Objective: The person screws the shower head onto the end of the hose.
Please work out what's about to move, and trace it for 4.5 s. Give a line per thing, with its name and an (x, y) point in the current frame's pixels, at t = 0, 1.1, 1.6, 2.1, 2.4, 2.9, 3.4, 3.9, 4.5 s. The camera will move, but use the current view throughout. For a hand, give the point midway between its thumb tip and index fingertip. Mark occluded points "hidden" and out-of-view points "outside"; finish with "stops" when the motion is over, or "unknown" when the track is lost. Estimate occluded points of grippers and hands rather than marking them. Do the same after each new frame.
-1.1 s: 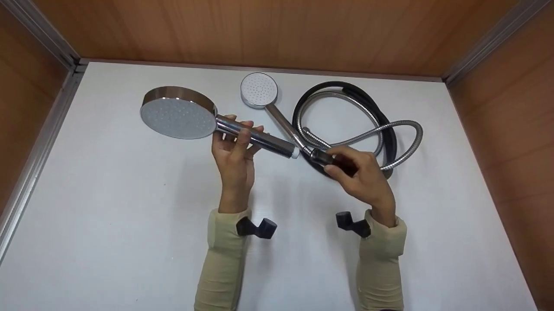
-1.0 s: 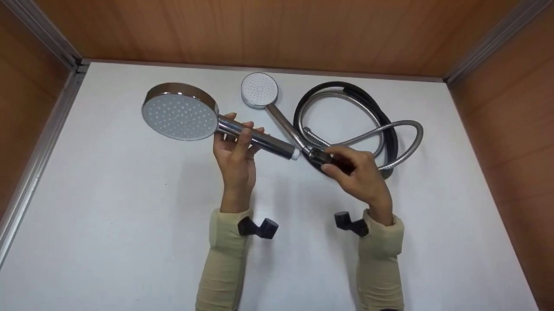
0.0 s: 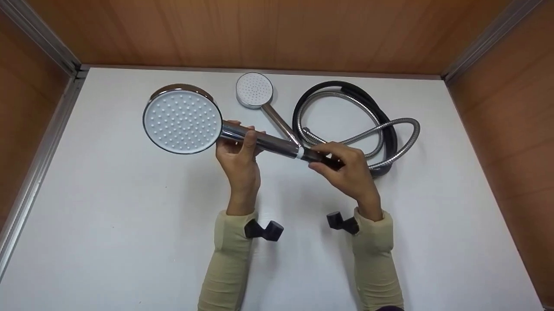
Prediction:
large chrome shower head: (204, 125) (212, 133) (214, 143) stops
left hand: (241, 128) (253, 130) (254, 135) (251, 137) (252, 137) stops

